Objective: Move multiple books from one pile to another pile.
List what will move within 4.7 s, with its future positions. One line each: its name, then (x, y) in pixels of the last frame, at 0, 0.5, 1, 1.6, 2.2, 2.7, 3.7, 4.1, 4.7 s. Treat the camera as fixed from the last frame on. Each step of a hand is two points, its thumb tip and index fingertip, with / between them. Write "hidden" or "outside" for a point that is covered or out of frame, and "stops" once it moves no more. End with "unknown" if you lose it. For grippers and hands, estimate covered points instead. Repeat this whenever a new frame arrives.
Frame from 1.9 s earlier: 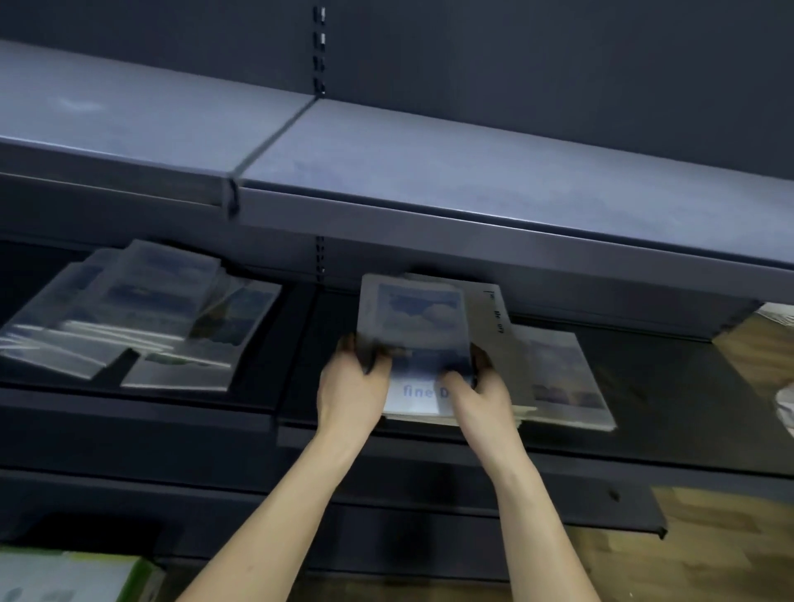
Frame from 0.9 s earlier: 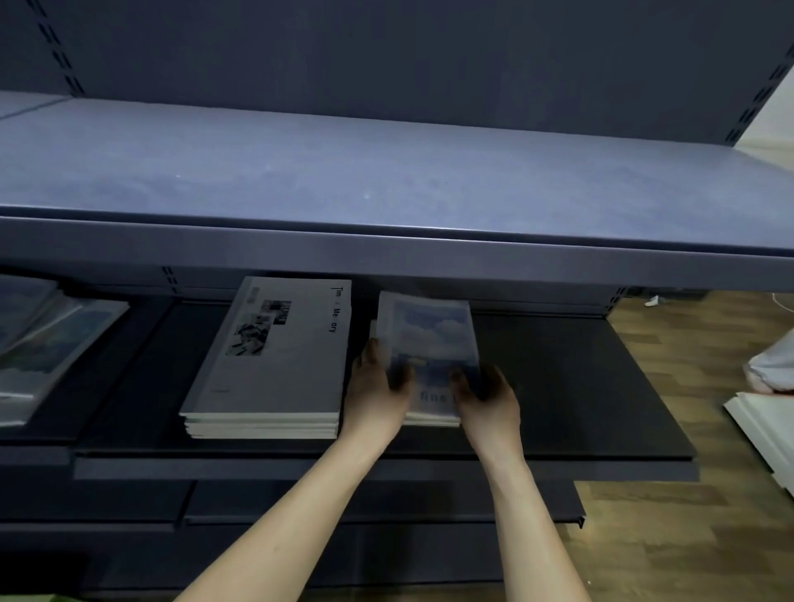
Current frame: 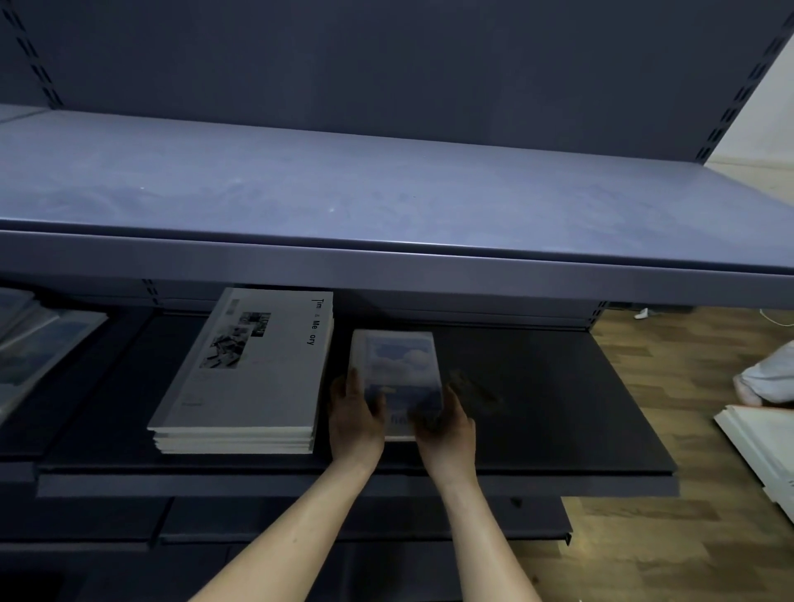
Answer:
bunch of blue 'fine Day' notebooks: (396, 382) (396, 385) (400, 386) (419, 384) stops
bunch of blue 'fine Day' notebooks: (10, 310) (10, 310) (10, 310) (10, 310) (10, 310) (10, 310) (24, 336) (49, 358) (44, 382)
left hand: (378, 391)/(359, 366) (381, 398)/(364, 379) (390, 400)/(374, 383) (356, 379)/(353, 351) (35, 399)/(34, 370) outside outside outside outside
right hand: (408, 410)/(425, 385) (410, 415)/(423, 393) (417, 410)/(430, 390) (373, 384)/(379, 359) (102, 393)/(127, 366) outside outside outside outside

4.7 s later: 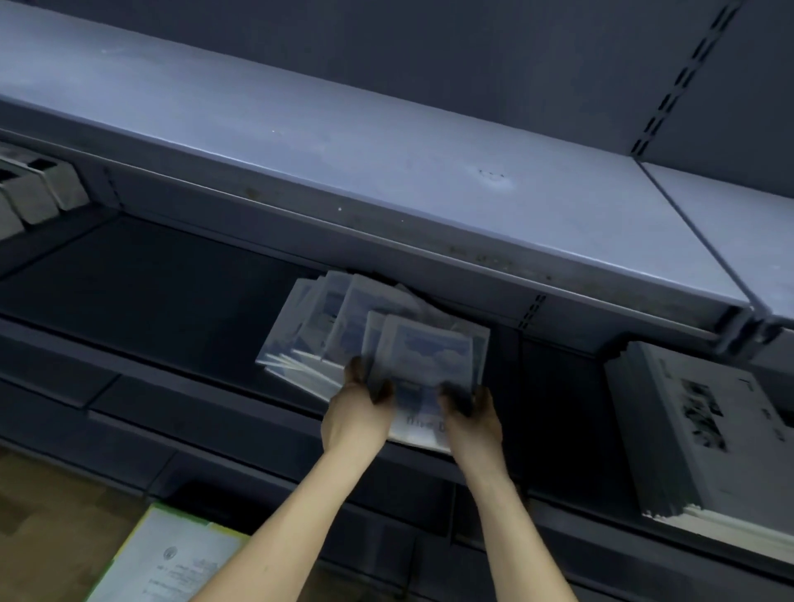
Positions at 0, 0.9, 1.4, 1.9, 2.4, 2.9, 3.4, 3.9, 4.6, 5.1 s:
bunch of blue 'fine Day' notebooks: (422, 379) (614, 463) outside outside outside outside outside outside outside outside
left hand: (388, 378)/(362, 356) (578, 455)/(552, 413) outside outside outside outside outside outside outside (693, 548)/(642, 492)
right hand: (442, 390)/(455, 382) (667, 513)/(682, 500) outside outside outside outside outside outside outside (758, 555)/(737, 484)

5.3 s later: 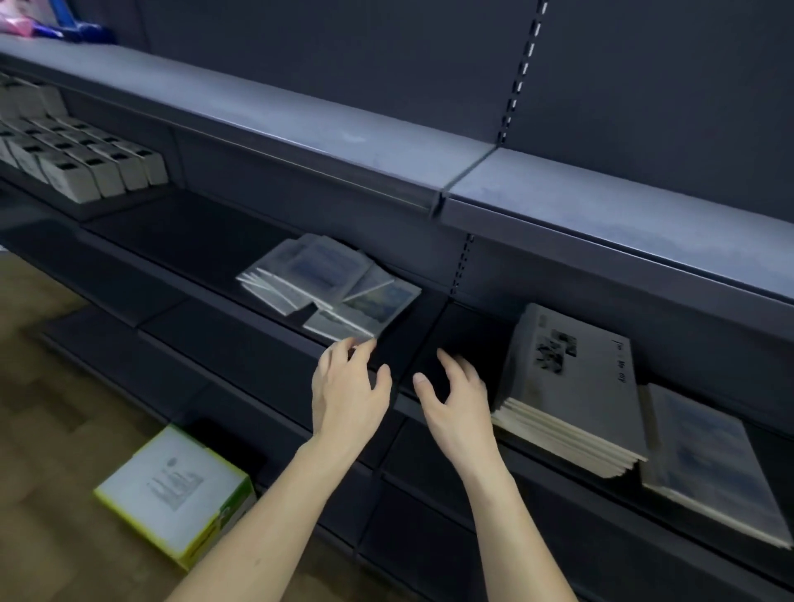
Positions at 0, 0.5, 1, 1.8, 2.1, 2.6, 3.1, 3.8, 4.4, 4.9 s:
bunch of blue sky-cover notebooks: (319, 269) (319, 269) (319, 269) (318, 280) (321, 267) (307, 269) (312, 286) (368, 315) (492, 362) (667, 472)
left hand: (382, 362)/(371, 337) (321, 322)/(317, 303) (308, 292)/(300, 271) (295, 273)/(284, 259) (292, 262)/(291, 244) (283, 262)/(279, 249) (284, 281)/(284, 264) (345, 312)/(341, 277) (477, 369)/(476, 332) (663, 488)/(640, 424)
right hand: (420, 372)/(441, 342) (347, 326)/(357, 308) (321, 301)/(339, 287) (325, 283)/(332, 296) (320, 275)/(337, 279) (311, 270)/(325, 275) (321, 292)/(330, 297) (367, 329)/(383, 323) (485, 384)/(522, 393) (684, 509)/(763, 510)

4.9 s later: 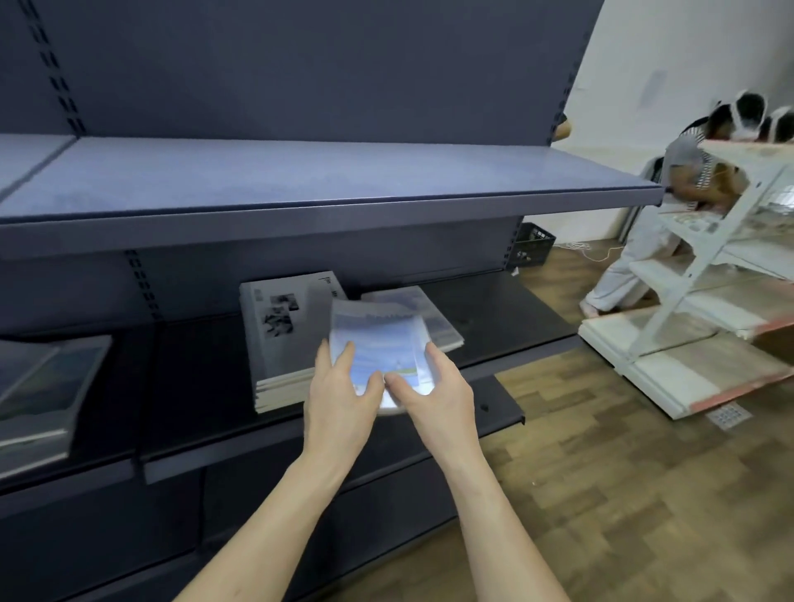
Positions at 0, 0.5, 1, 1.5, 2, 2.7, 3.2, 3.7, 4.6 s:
bunch of blue sky-cover notebooks: (380, 354) (422, 330) (423, 317) (409, 318) stops
left hand: (376, 368)/(347, 335) (420, 339)/(399, 314) (428, 323)/(405, 308) (418, 325)/(399, 320) (416, 327)/(395, 308) (390, 328)/(379, 310) (258, 382)/(207, 355) (81, 454)/(21, 434) outside
right hand: (390, 373)/(428, 338) (435, 340)/(456, 316) (441, 322)/(448, 306) (432, 321)/(429, 318) (430, 318)/(425, 313) (411, 317)/(402, 310) (282, 365)/(276, 339) (103, 443)/(118, 396) outside

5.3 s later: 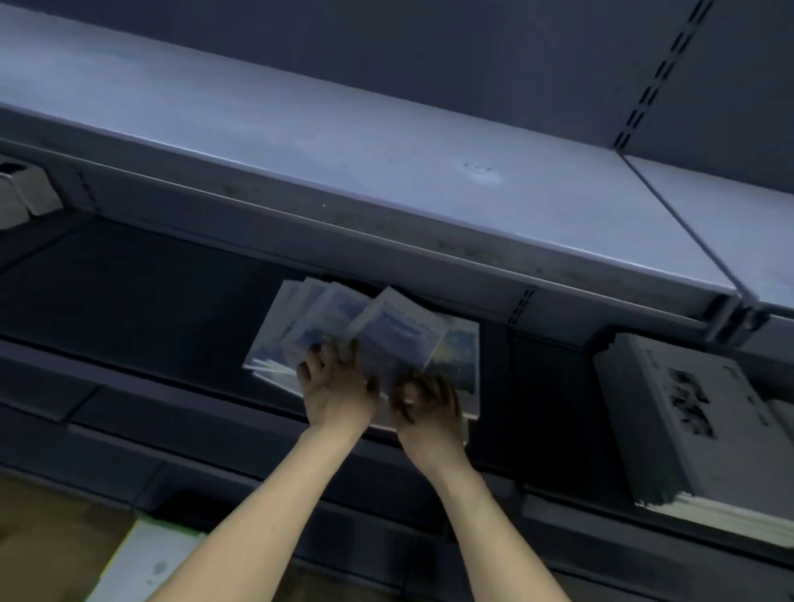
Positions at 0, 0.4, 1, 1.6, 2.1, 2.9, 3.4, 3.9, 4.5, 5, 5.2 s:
bunch of notebooks with blue titled cover: (392, 340) (411, 366) (444, 362) (446, 385) (545, 416) outside outside outside outside outside outside
left hand: (372, 369)/(349, 337) (400, 399)/(371, 349) (420, 387)/(415, 357) (428, 388)/(408, 367) (523, 427)/(508, 387) outside outside outside outside outside outside
right hand: (396, 395)/(393, 397) (440, 401)/(470, 393) (473, 386)/(486, 390) (471, 404)/(485, 405) (573, 442)/(595, 450) outside outside outside outside outside outside

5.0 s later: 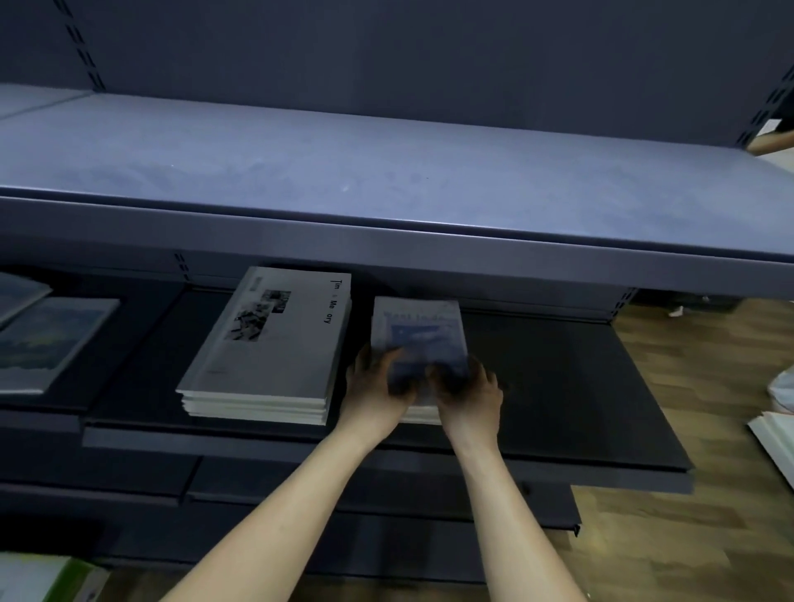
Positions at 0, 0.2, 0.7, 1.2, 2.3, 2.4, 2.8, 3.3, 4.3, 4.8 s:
notebooks with starry night cover: (47, 343) (47, 343) (47, 343) (47, 343) (49, 341) (48, 345) (31, 371) outside outside outside
left hand: (424, 382)/(412, 349) (410, 379)/(401, 355) (249, 392)/(236, 362) outside outside outside outside outside outside outside
right hand: (430, 368)/(463, 357) (438, 368)/(464, 346) (280, 378)/(293, 352) outside/(48, 363) outside/(40, 348) outside/(46, 352) outside/(8, 399) outside outside outside

